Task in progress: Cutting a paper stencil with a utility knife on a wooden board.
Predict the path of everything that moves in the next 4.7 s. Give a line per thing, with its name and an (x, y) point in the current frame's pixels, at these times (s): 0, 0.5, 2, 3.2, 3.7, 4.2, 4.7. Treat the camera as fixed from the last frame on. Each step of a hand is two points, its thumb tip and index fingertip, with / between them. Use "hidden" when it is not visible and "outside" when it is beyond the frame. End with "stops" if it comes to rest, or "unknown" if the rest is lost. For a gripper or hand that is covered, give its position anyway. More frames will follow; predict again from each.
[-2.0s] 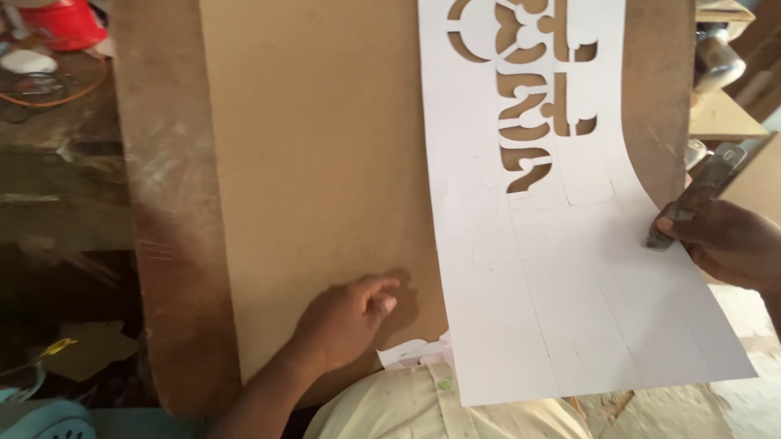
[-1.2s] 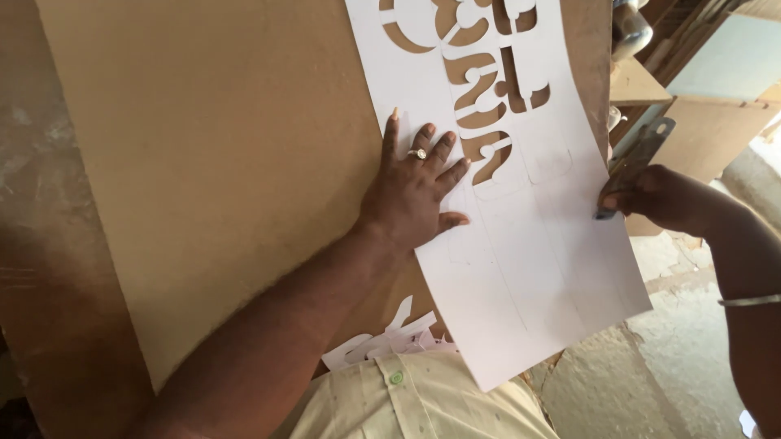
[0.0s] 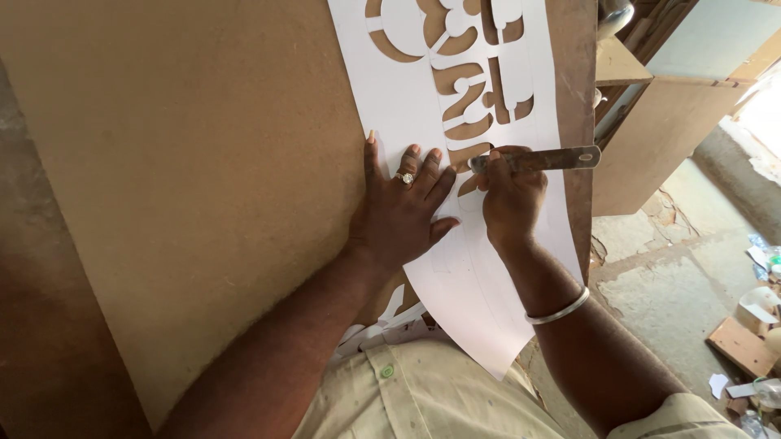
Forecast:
white paper stencil sheet: (464, 140) (463, 138) (462, 136) (482, 124) (438, 134) (435, 121) (444, 116)
flat metal utility knife: (535, 160) (530, 162) (522, 162) hidden hidden (563, 244) (560, 259)
left hand: (456, 222)/(449, 167) (455, 221)/(448, 167) (452, 217)/(445, 164) (459, 210)/(454, 159) (414, 229)/(400, 191) (312, 239)/(293, 214) (265, 276)/(274, 241)
right hand: (495, 155)/(489, 158) (490, 157)/(485, 159) (486, 155)/(480, 158) (555, 179)/(542, 176) unknown

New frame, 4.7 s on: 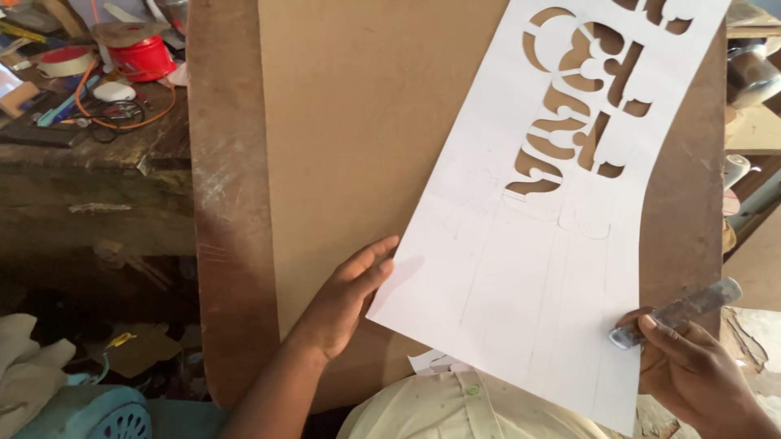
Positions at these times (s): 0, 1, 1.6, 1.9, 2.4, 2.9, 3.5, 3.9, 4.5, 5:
white paper stencil sheet: (555, 159) (551, 142) (589, 149) (586, 144) (472, 143) (456, 142) (458, 146) stops
flat metal utility knife: (675, 313) (664, 306) (704, 350) (691, 351) (609, 272) (600, 261) (550, 200) (534, 175) (524, 165) (522, 173)
left hand: (393, 267)/(397, 246) (415, 284)/(398, 248) (448, 290)/(450, 265) (433, 294)/(431, 264) (386, 301)/(374, 272) (451, 250)/(440, 210) (465, 236)/(447, 192) stops
right hand: (650, 315)/(617, 325) (609, 307)/(601, 304) (651, 333)/(647, 324) (636, 327)/(632, 318) (562, 273)/(555, 275) (556, 263)/(548, 265) (512, 200)/(505, 200) (498, 181)/(494, 185) (492, 175)/(491, 182) (491, 186)/(488, 193)

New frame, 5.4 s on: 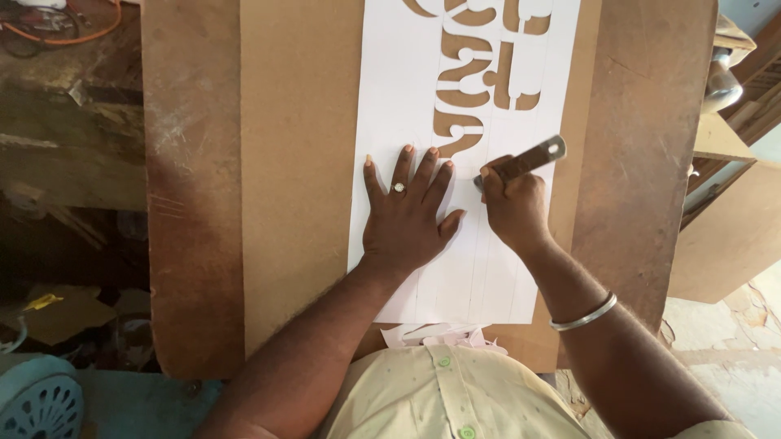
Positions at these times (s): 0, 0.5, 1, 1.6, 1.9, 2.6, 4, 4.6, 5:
flat metal utility knife: (521, 163) (535, 159) (530, 148) (529, 157) (567, 169) (561, 168) (569, 168) (561, 157) (556, 160)
right hand: (488, 171)/(484, 177) (500, 161)/(494, 166) (497, 155)/(492, 164) (497, 168)/(492, 174) (526, 168)/(518, 174) (524, 168)/(517, 175) (530, 169)/(523, 174) (526, 165)/(521, 172) (522, 174)/(518, 185)

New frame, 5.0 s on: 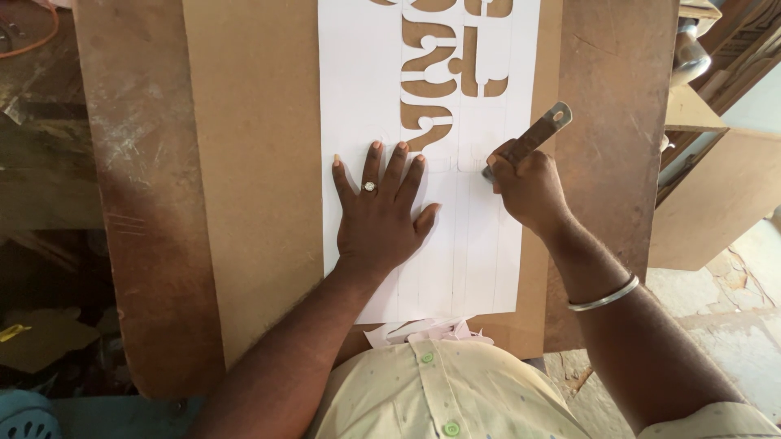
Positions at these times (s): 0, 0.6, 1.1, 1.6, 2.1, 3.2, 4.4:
white paper stencil sheet: (426, 113) (432, 106) (436, 101) (457, 94) (521, 139) (515, 125) (512, 123)
flat metal utility knife: (528, 141) (594, 154) (598, 117) (570, 122) hidden (592, 155) (538, 119)
left hand: (434, 207)/(416, 158) (430, 201)/(405, 154) (426, 196)/(395, 155) (431, 199)/(403, 154) (450, 185)/(438, 139) (463, 190)/(449, 138) (465, 188)/(452, 138)
right hand: (496, 159)/(493, 170) (555, 138)/(538, 138) (556, 115)/(540, 120) (554, 119)/(536, 129) unknown

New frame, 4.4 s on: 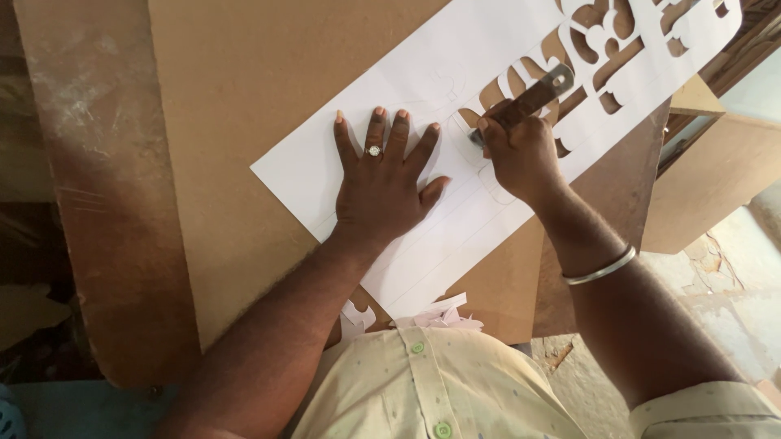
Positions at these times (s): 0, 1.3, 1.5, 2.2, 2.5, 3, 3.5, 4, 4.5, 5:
white paper stencil sheet: (494, 110) (493, 112) (493, 112) (493, 100) (490, 99) (491, 94) (489, 94) (489, 94) (484, 99) (462, 139)
flat metal utility knife: (522, 106) (515, 121) (514, 123) (526, 106) (520, 104) (521, 100) (519, 96) (513, 95) (499, 104) (505, 141)
right hand: (487, 120)/(485, 128) (482, 140)/(484, 144) (482, 142)/(483, 142) (477, 107)/(470, 116) (477, 105)/(469, 106) (479, 104)/(470, 106) (478, 104)/(467, 111) (476, 110)/(464, 120) (463, 117)/(460, 125) (486, 140)/(482, 147)

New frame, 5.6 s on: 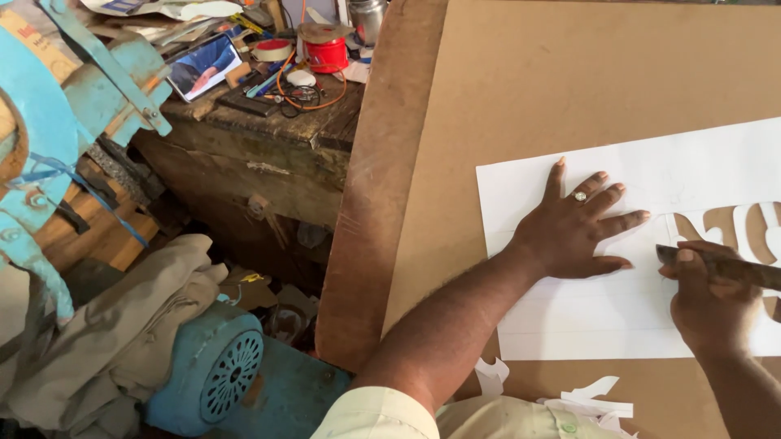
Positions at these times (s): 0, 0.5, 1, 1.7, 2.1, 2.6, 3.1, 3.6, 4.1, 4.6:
left hand: (626, 269)/(644, 215) (627, 271)/(645, 216) (635, 275)/(655, 219) stops

